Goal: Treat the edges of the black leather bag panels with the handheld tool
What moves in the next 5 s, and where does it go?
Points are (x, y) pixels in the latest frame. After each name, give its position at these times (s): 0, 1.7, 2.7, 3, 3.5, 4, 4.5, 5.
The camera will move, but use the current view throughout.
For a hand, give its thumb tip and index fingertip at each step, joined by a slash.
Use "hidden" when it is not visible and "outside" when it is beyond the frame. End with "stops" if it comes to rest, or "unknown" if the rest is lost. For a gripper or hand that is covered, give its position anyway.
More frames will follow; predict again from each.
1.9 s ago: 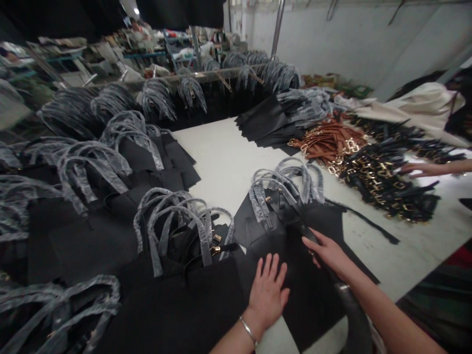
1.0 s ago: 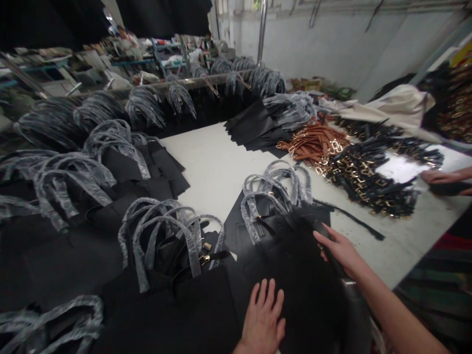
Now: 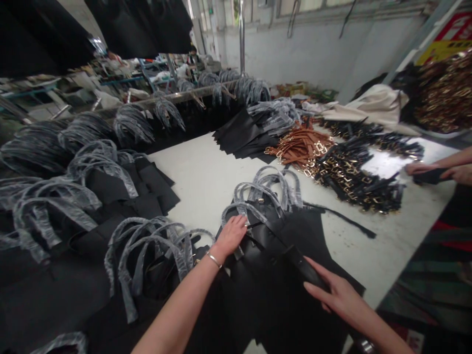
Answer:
black handheld tool with hose: (306, 270) (298, 321) (298, 305) (370, 307) (402, 318) (438, 330) (303, 293) (297, 270)
black leather bag panel with wrapped handle: (277, 285) (252, 264) (300, 333) (293, 316) (322, 295) (289, 318) (271, 348) (253, 345)
left hand: (244, 232)/(247, 233) (314, 306)/(299, 278) (264, 311)/(263, 288) (273, 274)/(271, 255) (301, 260)/(291, 259) (233, 260)/(231, 262) (284, 330)/(286, 307) (284, 331)/(286, 309)
right hand: (306, 281)/(305, 258) outside/(294, 313) (297, 323)/(298, 290) (364, 316)/(368, 293) unknown

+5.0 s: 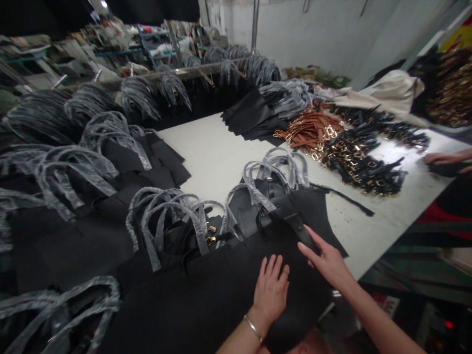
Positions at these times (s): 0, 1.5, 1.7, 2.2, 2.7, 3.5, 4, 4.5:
black handheld tool with hose: (303, 235) (260, 267) (271, 265) (297, 261) (323, 256) (294, 233) (275, 232) (265, 239)
black leather bag panel with wrapped handle: (277, 285) (277, 285) (277, 285) (257, 261) (285, 275) (288, 256) stops
left hand: (288, 283)/(290, 266) (285, 286)/(285, 278) unknown
right hand: (300, 245)/(304, 229) (264, 278)/(255, 258) unknown

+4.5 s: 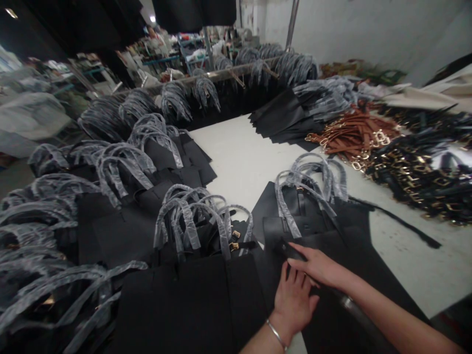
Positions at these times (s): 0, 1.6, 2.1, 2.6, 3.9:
black handheld tool with hose: (294, 254) hidden outside (381, 294) (316, 245)
black leather bag panel with wrapped handle: (324, 290) (383, 275) hidden (352, 328) (342, 309)
left hand: (323, 299)/(312, 275) (318, 235)/(318, 226) (341, 245)/(348, 255) (226, 255)/(224, 251) (311, 281)/(302, 282)

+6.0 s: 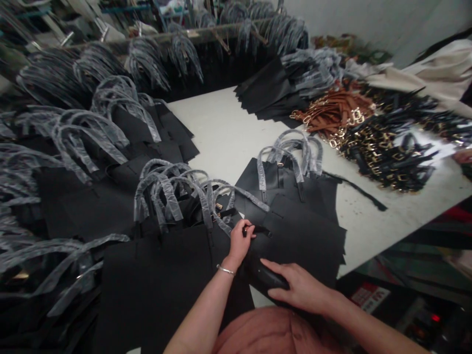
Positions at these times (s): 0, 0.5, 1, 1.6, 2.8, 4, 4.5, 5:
black handheld tool with hose: (267, 275) (285, 256) (275, 269) (281, 277) (283, 280) (301, 248) (313, 246) (279, 237)
black leather bag panel with wrapped handle: (296, 251) (281, 267) (280, 272) (283, 274) (278, 271) (281, 257) (218, 258) (176, 283)
left hand: (253, 226)/(251, 227) (245, 247)/(240, 243) (253, 266)/(250, 262) (252, 282)/(257, 275) (262, 285)/(258, 267) (249, 246)/(244, 244) (192, 230)/(190, 233) (228, 232)/(231, 222)
right hand: (273, 294)/(260, 260) (290, 273)/(285, 246) (282, 285)/(274, 257) (288, 291)/(280, 263) (293, 298)/(284, 268) (303, 261)/(305, 243) (309, 254)/(311, 238) (279, 245)/(279, 228)

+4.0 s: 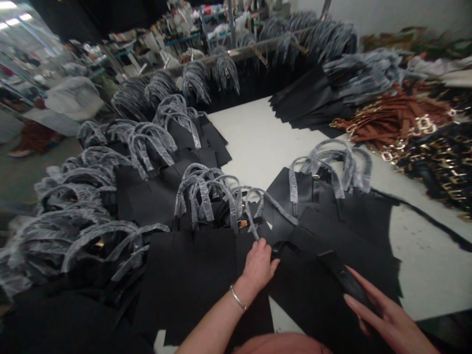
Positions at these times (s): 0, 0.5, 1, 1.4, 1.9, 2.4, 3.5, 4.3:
black handheld tool with hose: (341, 275) (358, 277) (314, 256) (278, 241) (310, 217) (302, 210) (329, 223) (335, 235)
black leather bag panel with wrapped handle: (324, 280) (251, 264) (215, 280) (210, 279) stops
left hand: (277, 260)/(272, 256) (226, 232)/(224, 234) (256, 240)/(260, 230) (255, 245)/(259, 234) (292, 249)/(297, 235) (297, 248)/(299, 235) (313, 285)/(315, 266) (324, 202)/(319, 206)
right hand: (346, 292)/(346, 271) (354, 285)/(355, 266) (315, 266)/(313, 247) (275, 247)/(275, 234) (306, 215)/(308, 210) (301, 208)/(301, 203) (328, 224)/(329, 216) (333, 241)/(333, 226)

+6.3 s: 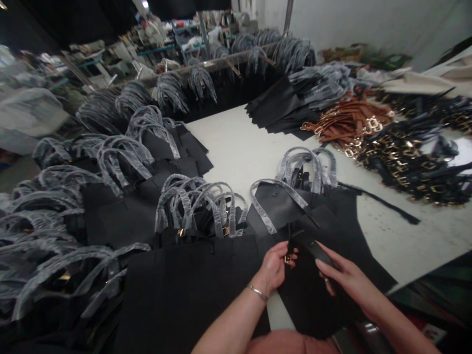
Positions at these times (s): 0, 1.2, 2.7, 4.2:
black handheld tool with hose: (317, 253) (318, 253) (255, 231) hidden
black leather bag panel with wrapped handle: (317, 273) (318, 273) (302, 257) (363, 238)
left hand: (293, 250)/(294, 245) (298, 264)/(292, 250) (265, 258)/(265, 250) (323, 216)/(321, 211)
right hand: (319, 261)/(316, 246) (316, 262)/(317, 244) (250, 236)/(254, 226) unknown

